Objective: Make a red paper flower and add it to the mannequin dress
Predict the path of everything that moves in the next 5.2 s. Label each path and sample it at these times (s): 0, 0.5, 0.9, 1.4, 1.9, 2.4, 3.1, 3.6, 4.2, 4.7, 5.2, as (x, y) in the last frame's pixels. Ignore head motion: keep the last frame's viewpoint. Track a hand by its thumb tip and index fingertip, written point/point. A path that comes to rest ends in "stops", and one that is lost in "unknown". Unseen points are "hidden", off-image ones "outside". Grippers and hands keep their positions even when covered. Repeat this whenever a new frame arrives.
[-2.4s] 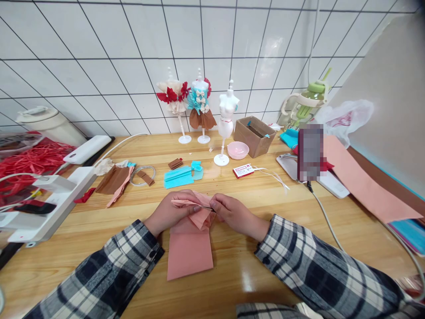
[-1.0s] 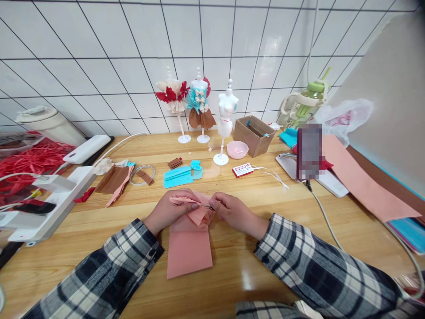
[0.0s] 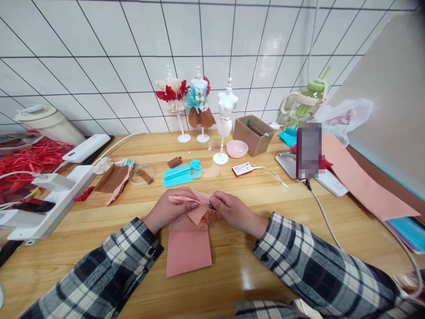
left hand: (200, 205)/(201, 203) (203, 207)/(202, 206) (203, 208)/(203, 206) (205, 211)/(204, 209) (201, 211)/(204, 195) (202, 210)/(202, 209) (204, 214)/(203, 212) (201, 208)/(200, 207) (204, 212)/(204, 211) (201, 208)/(202, 200) (204, 209)/(201, 209)

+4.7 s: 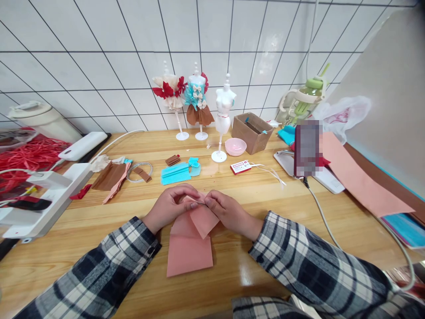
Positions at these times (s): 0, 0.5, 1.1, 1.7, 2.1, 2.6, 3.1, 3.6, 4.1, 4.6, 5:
left hand: (199, 205)/(200, 197) (201, 206)/(199, 206) (201, 208)/(199, 210) (199, 206)/(199, 205) (198, 204)/(197, 204) (198, 204)/(199, 203) (198, 202)/(198, 203) (199, 205)/(201, 202) (199, 206)/(201, 204) (203, 207)/(202, 208) (201, 202)/(201, 204)

